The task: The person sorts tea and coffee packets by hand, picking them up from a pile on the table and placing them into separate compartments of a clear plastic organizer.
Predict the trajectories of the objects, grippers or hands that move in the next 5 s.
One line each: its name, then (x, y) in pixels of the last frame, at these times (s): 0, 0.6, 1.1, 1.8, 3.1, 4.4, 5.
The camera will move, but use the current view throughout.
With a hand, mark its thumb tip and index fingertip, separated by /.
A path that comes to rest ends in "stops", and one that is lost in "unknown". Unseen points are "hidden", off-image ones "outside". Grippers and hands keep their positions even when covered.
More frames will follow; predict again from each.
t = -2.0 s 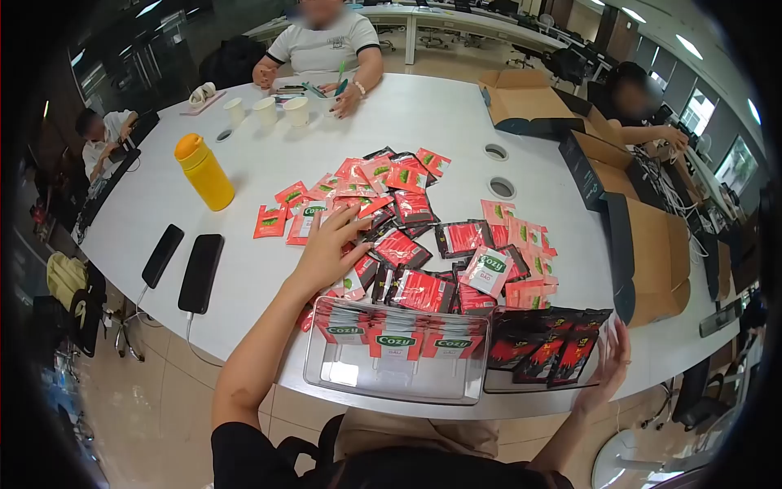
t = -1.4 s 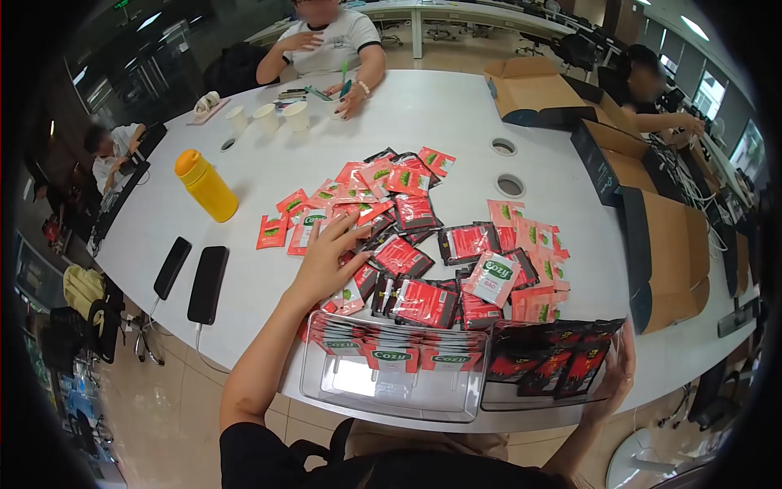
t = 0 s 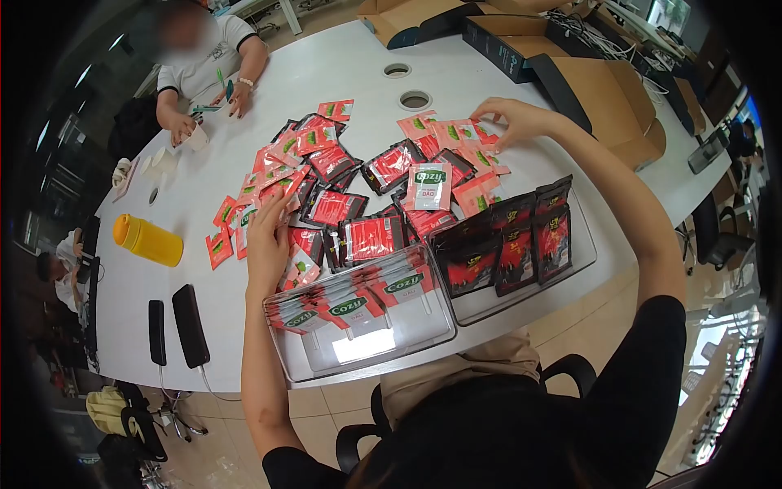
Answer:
pink Cozy tea packet: (481, 134) (481, 134) (480, 136) (477, 138) (276, 173) (284, 312) (305, 325)
pink Cozy tea packet: (281, 189) (251, 200) (265, 205) (271, 203) (245, 201) (250, 199) (253, 194)
left hand: (288, 219)/(288, 196) (259, 204)/(254, 197) (273, 214)/(252, 187) (276, 211)/(254, 189) (248, 209)/(246, 192) (253, 207)/(250, 195) (263, 209)/(258, 196)
right hand: (495, 151)/(471, 116) (504, 139)/(508, 132) (497, 125)/(497, 123) (485, 153)/(458, 119) (278, 185)/(254, 197) (291, 343)/(274, 340) (250, 275)/(233, 244)

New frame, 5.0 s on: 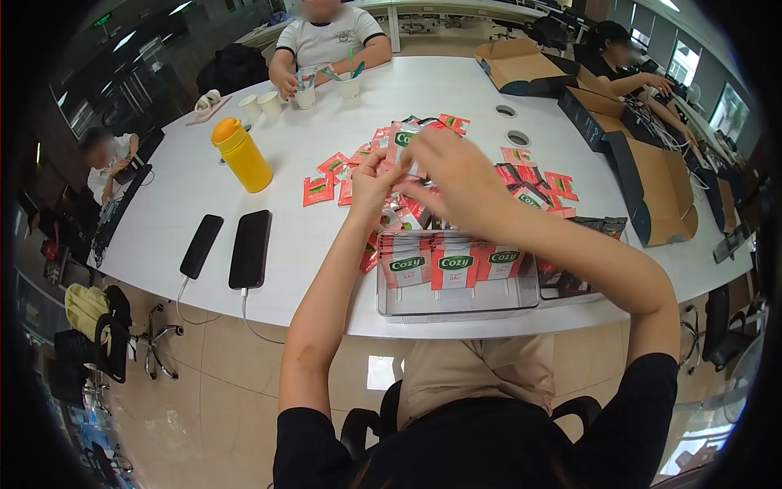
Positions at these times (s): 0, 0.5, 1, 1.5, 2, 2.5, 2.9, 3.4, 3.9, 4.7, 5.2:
pink Cozy tea packet: (406, 144) (428, 153) (466, 197) (451, 275) (446, 270) (453, 269) stops
pink Cozy tea packet: (398, 149) (398, 158) (361, 155) (383, 153) (399, 150) (420, 163) (505, 255) (497, 270) (494, 265) (502, 265) (502, 265)
bunch of black and red coffee packets: (445, 192) (445, 192) (445, 192) (445, 192) (445, 192) (445, 192) (445, 192) (445, 192) (445, 192) (451, 191) (467, 173)
left hand: (404, 163)/(399, 153) (414, 168)/(406, 159) (363, 160)/(379, 156) (386, 157)/(399, 151) (408, 163)/(407, 157) (422, 185)/(421, 177) (386, 170)/(389, 159) (394, 174)/(389, 162) (407, 187)/(392, 166) (428, 209)/(466, 161) (453, 183)/(480, 156)
right hand: (407, 193)/(411, 161) (443, 151)/(447, 134) (490, 201)/(489, 182) (463, 279)/(455, 253) (454, 271)/(438, 245) (433, 167)/(430, 156) (523, 249)/(523, 233) (511, 266)/(511, 244) (506, 256)/(496, 239) (647, 244)/(656, 244) (653, 259)/(653, 258)

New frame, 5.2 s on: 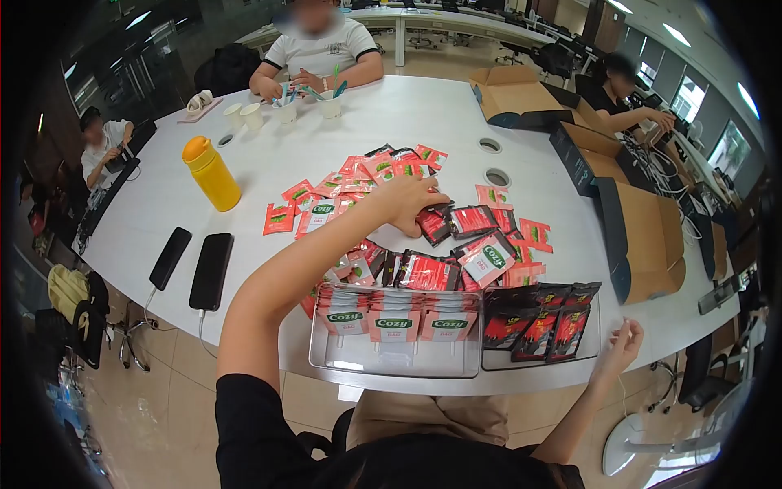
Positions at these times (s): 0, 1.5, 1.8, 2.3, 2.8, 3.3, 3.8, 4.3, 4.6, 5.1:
bunch of black and red coffee packets: (430, 218) (291, 185) (243, 215) (439, 415) (455, 401) (457, 392) (455, 391) (459, 393) (452, 398) (458, 388)
black and red coffee packet: hidden hidden hidden hidden (566, 382) (570, 335) (568, 322) (577, 343) stops
left hand: (414, 227)/(447, 200) (280, 186)/(284, 186) (230, 223)/(238, 215) (439, 432)/(430, 385) (451, 402)/(452, 369) (456, 393)/(460, 364) (452, 396)/(460, 366) (461, 400)/(463, 372) (459, 405)/(458, 378) (459, 392)/(463, 369)
right hand: (627, 322)/(628, 320) (625, 327)/(626, 322) (630, 328)/(628, 323) (460, 436)/(495, 386) (570, 376)/(596, 371) (554, 342)/(555, 298) (537, 350)/(545, 270) (540, 361)/(562, 320) (479, 402)/(495, 388) (615, 337)/(619, 326)

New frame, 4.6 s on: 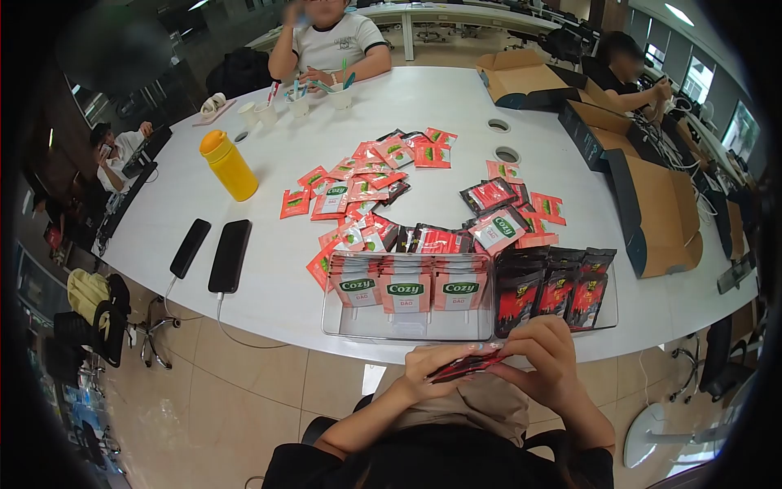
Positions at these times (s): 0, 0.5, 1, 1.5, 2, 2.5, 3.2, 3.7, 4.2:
bunch of black and red coffee packets: (464, 366) (468, 356) (468, 357) (472, 362) (467, 362) (542, 328) (533, 305) (520, 303) (516, 300)
black and red coffee packet: hidden (599, 285) (554, 304) (555, 302) stops
left hand: (472, 375)/(469, 342) (472, 361)/(474, 335) (474, 360)/(473, 339) (477, 372)/(479, 351) (435, 383)/(473, 349) (468, 379)/(476, 344) (477, 369)/(484, 353) (478, 361)/(488, 351) (453, 393)/(469, 380)
right hand: (493, 369)/(508, 353) (630, 297)/(632, 282) (564, 308)/(555, 275) (557, 316)/(548, 239) (522, 350)/(530, 320) (565, 324)/(589, 303) (542, 307)/(542, 279) (527, 324)/(519, 236) (523, 316)/(510, 235)

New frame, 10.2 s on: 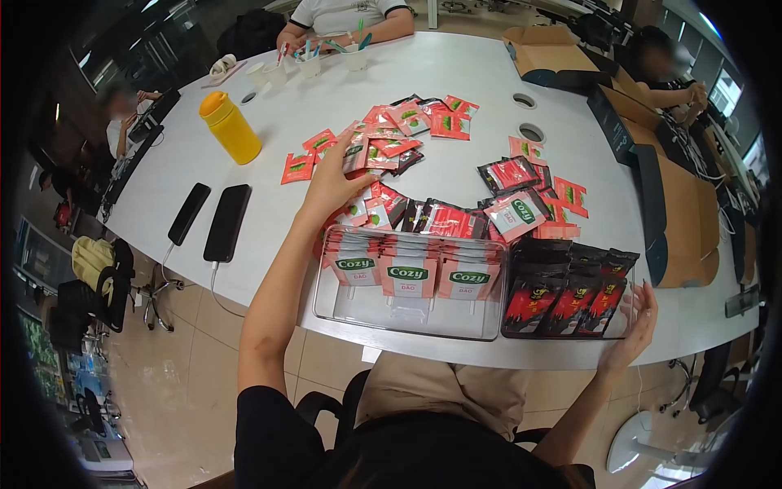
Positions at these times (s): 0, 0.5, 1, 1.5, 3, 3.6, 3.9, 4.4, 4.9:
bunch of red Cozy tea packets: (450, 126) (450, 126) (450, 126) (458, 132) (262, 188) (376, 382) (345, 343) (275, 258) (277, 258)
red Cozy tea packet: hidden hidden hidden hidden (275, 184) (411, 383) (389, 352) (356, 282) (346, 277)
left hand: (376, 177)/(354, 131) (398, 168)/(391, 147) (431, 117)/(432, 110) (458, 142)/(455, 127) (261, 197)/(261, 179) (371, 388)/(389, 362) (329, 348)/(346, 330) (260, 269)/(268, 247) (262, 268)/(270, 248)
right hand: (650, 309)/(646, 283) (650, 308)/(646, 284) (648, 308)/(645, 286) (646, 309)/(646, 287) (655, 320)/(659, 301) (398, 397)/(394, 353) (382, 356)/(376, 318) (350, 292)/(344, 279) (338, 331)/(358, 310)

